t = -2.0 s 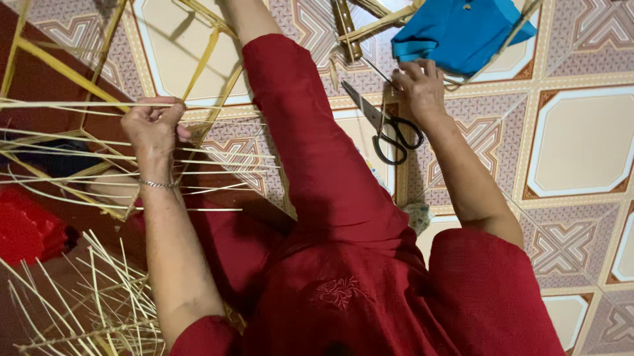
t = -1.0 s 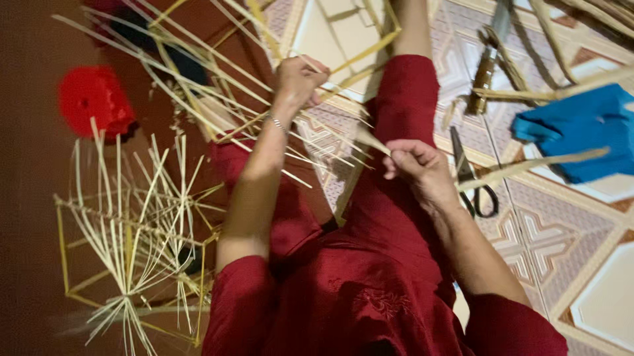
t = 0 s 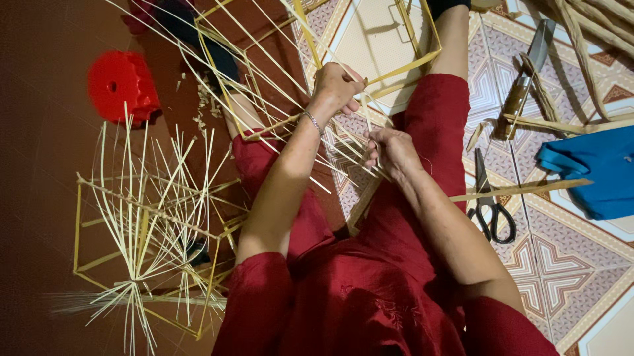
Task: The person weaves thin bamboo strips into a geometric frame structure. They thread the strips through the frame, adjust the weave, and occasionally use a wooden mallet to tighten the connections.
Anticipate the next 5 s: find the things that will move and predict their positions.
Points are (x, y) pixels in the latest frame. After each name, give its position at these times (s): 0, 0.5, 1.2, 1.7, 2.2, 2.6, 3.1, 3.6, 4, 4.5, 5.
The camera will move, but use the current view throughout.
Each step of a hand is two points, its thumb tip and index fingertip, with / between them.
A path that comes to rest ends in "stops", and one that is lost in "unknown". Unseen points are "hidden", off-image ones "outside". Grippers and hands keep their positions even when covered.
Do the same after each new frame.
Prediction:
flat tan dried fiber strip: (475, 196) (471, 189) (385, 70) (427, 13) (390, 67) (374, 90) (387, 108) (369, 11) (380, 32) (389, 78) (372, 92)
left hand: (363, 85)/(362, 84) (358, 84)/(357, 82) (362, 89)/(365, 80) (361, 91)/(356, 76) (361, 98)/(363, 89) (369, 100)/(368, 89) (367, 91)/(367, 84) (368, 95)/(369, 89) (372, 94)/(370, 81) (372, 101)/(375, 95) (373, 96)/(373, 77)
right hand: (372, 134)/(367, 136) (363, 119)/(359, 123) (419, 58)/(419, 74) outside unknown

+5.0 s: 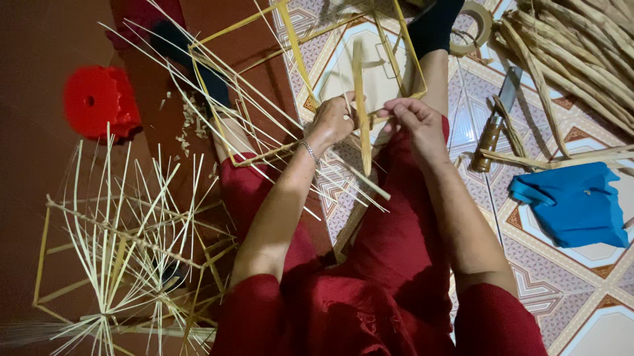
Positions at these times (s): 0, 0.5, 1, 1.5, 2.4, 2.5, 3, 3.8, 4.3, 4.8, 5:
yellow box frame with thin bamboo strips: (303, 71) (305, 72) (306, 69) (303, 75) (299, 68) (298, 70) (291, 68) (284, 71) (280, 71) (299, 67) (313, 72)
flat tan dried fiber strip: (363, 119) (395, 126) (462, 91) (375, 50) (387, 112) (381, 117) (375, 113) (383, 133) (384, 134) (461, 98) (484, 108)
left hand: (361, 123)/(362, 106) (362, 123)/(358, 105) (364, 121)/(361, 105) (361, 128)/(367, 120) (358, 125)/(362, 114) (355, 120)/(358, 100) (224, 150)/(218, 142) (227, 129)/(242, 133) (218, 122)/(235, 126) (220, 115)/(235, 122) (235, 121)/(250, 127)
right hand: (390, 115)/(384, 109) (399, 132)/(401, 138) (514, 98)/(477, 105) outside/(378, 10) (368, 128)/(372, 123) (370, 127)/(376, 127) (391, 127)/(397, 138) (403, 145)/(406, 153) (400, 121)/(405, 126) (478, 102)/(500, 95) (503, 117)/(520, 115)

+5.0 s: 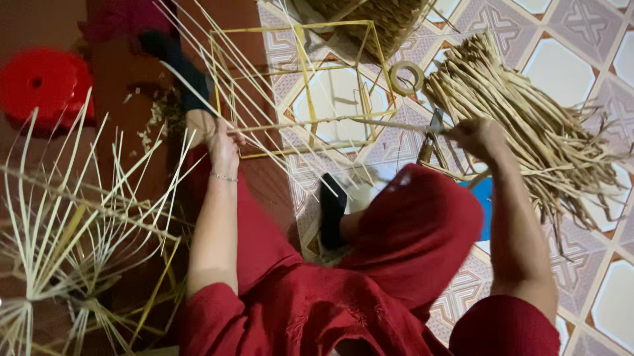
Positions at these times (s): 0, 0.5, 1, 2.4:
yellow box frame with thin bamboo strips: (300, 87) (307, 81) (327, 73) (383, 94)
flat tan dried fiber strip: (431, 130) (411, 151) (407, 183) (407, 183)
left hand: (218, 117)/(231, 126) (229, 122)/(239, 126) (244, 124)/(246, 122) (305, 98)/(303, 92)
right hand: (445, 135)/(454, 136) (397, 153)/(409, 126) (397, 122)/(407, 109) (417, 213)/(428, 210)

